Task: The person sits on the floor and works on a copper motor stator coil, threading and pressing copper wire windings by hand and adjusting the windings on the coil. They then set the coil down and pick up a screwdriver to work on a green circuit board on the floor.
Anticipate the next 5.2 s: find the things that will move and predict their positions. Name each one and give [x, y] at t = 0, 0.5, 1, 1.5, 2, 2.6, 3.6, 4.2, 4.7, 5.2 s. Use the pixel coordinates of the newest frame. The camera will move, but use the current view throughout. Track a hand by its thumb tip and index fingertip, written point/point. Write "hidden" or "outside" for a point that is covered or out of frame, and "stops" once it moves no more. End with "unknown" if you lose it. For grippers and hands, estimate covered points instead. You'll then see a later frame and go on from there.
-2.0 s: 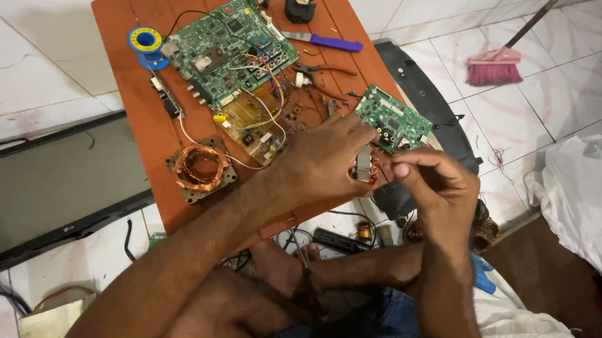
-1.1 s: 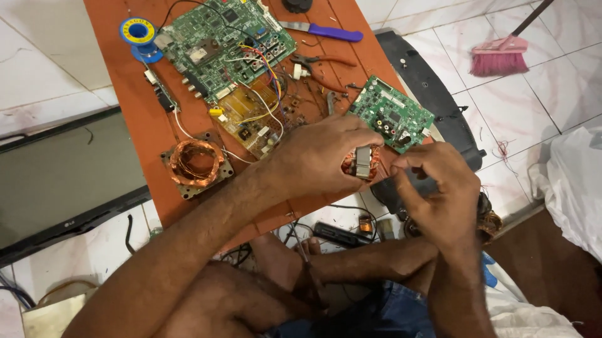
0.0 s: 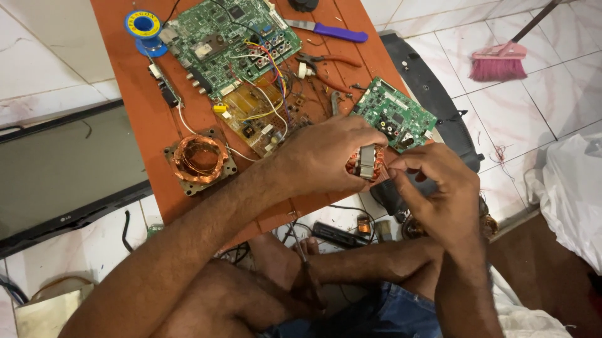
copper-wound motor stator: [367, 161] [368, 162] [368, 162] [368, 162] [368, 163] [368, 163] [367, 168] [368, 168] [368, 167] [380, 173]
left hand: [361, 188]/[376, 147] [361, 189]/[377, 149] [362, 189]/[378, 147] [362, 190]/[378, 148] [364, 191]/[378, 147] [363, 192]/[377, 151] [371, 162]/[373, 158] [368, 160]/[372, 157] [368, 155]/[372, 155] [385, 158]/[375, 151]

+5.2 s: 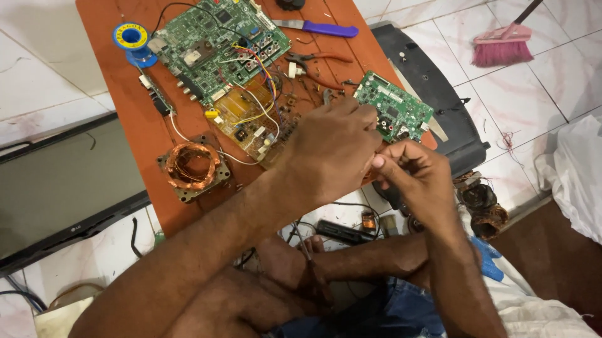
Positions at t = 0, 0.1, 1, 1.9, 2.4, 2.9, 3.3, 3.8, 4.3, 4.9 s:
left hand: [372, 154]/[362, 147] [367, 164]/[360, 150] [366, 151]/[355, 150] [365, 143]/[351, 146] [365, 146]/[352, 151] [364, 141]/[353, 143] [359, 141]/[346, 142] [360, 149]/[351, 148] [362, 147]/[356, 147] [362, 161]/[361, 155]
right hand: [376, 162]/[380, 165] [377, 163]/[380, 166] [374, 159]/[373, 163] [371, 157]/[371, 161] [373, 157]/[373, 161] [375, 156]/[373, 161] [372, 164]/[373, 158] [374, 162]/[373, 162] [375, 161]/[374, 163] [375, 175]/[376, 170]

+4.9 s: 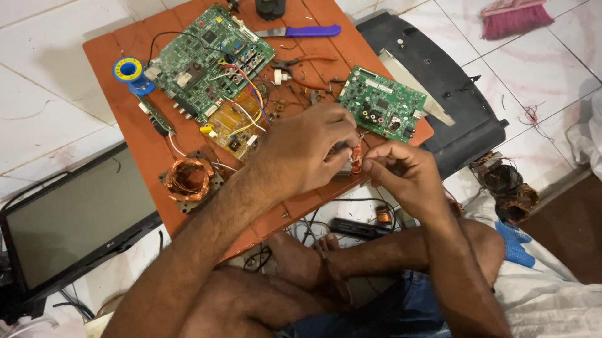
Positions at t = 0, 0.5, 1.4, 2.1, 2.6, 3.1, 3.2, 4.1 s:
left hand: [344, 155]/[341, 149] [348, 153]/[347, 144] [351, 149]/[348, 149] [352, 150]/[353, 149] [351, 151]/[351, 148] [358, 159]/[366, 153] [359, 158]/[363, 156] [375, 145]/[360, 145]
right hand: [363, 167]/[365, 162] [363, 162]/[365, 161] [361, 160]/[364, 158] [363, 159]/[366, 159] [368, 162]/[374, 159] [380, 149]/[376, 153] [379, 149]/[376, 152] [371, 152]/[374, 152]

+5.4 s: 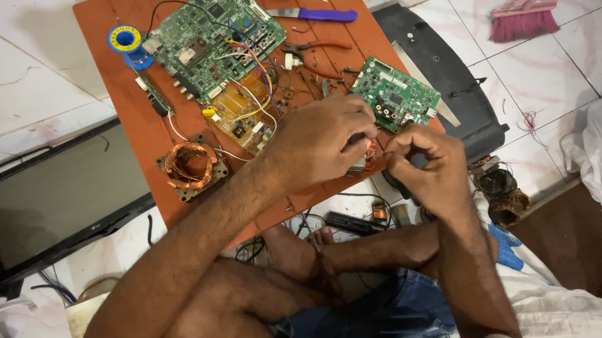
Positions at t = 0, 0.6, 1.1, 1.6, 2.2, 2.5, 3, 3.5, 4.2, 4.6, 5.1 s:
left hand: [364, 141]/[363, 139] [361, 141]/[366, 139] [364, 144]/[368, 135] [364, 143]/[367, 137] [364, 143]/[365, 138] [364, 138]/[364, 142] [358, 139]/[364, 130] [363, 142]/[364, 143] [369, 141]/[366, 143] [379, 145]/[372, 144] [373, 138]/[367, 130]

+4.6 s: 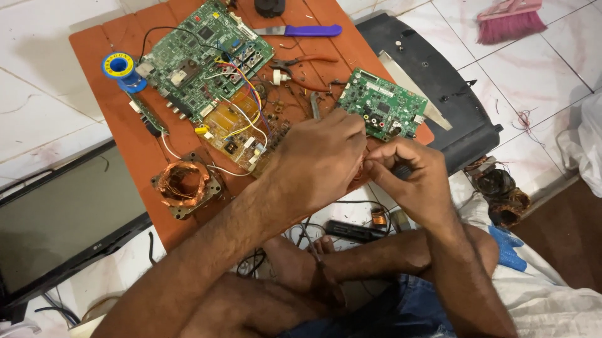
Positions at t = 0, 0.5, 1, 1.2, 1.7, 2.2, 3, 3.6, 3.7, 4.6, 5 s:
copper-wound motor stator: [358, 169] [356, 165] [353, 173] [349, 170] [350, 157] [339, 149] [330, 166] [325, 173] [327, 172] [333, 160] [332, 155]
left hand: [363, 155]/[356, 154] [357, 148]/[351, 140] [363, 141]/[355, 141] [354, 136]/[348, 135] [357, 177]/[351, 137] [338, 163]/[353, 133] [326, 157]/[341, 136] [340, 163]/[331, 162] [343, 162]/[329, 162] [338, 149]/[334, 151] [336, 139]/[351, 128]
right hand: [369, 166]/[372, 168] [369, 166]/[369, 163] [361, 161]/[355, 147] [363, 162]/[356, 140] [371, 144]/[363, 142] [365, 142]/[360, 144] [370, 139]/[362, 144] [322, 136]/[309, 145] [316, 133]/[303, 142] [323, 116]/[311, 124] [374, 147]/[365, 146]

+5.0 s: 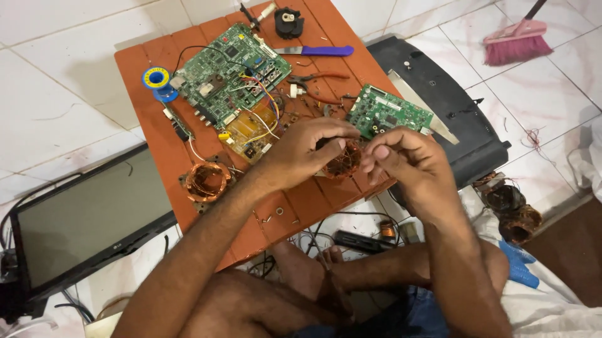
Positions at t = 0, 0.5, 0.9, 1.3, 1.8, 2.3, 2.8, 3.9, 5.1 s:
left hand: [344, 142]/[357, 134] [345, 147]/[356, 136] [346, 146]/[356, 136] [340, 142]/[354, 133] [342, 143]/[354, 133] [346, 148]/[353, 130] [350, 152]/[352, 129] [338, 138]/[340, 128] [349, 174]/[349, 171]
right hand: [377, 149]/[369, 150] [359, 157]/[361, 150] [364, 161]/[363, 159] [359, 169]/[359, 167] [352, 177]/[350, 176] [352, 179]/[351, 175] [349, 182]/[348, 181] [354, 181]/[353, 182] [352, 179]/[355, 180]

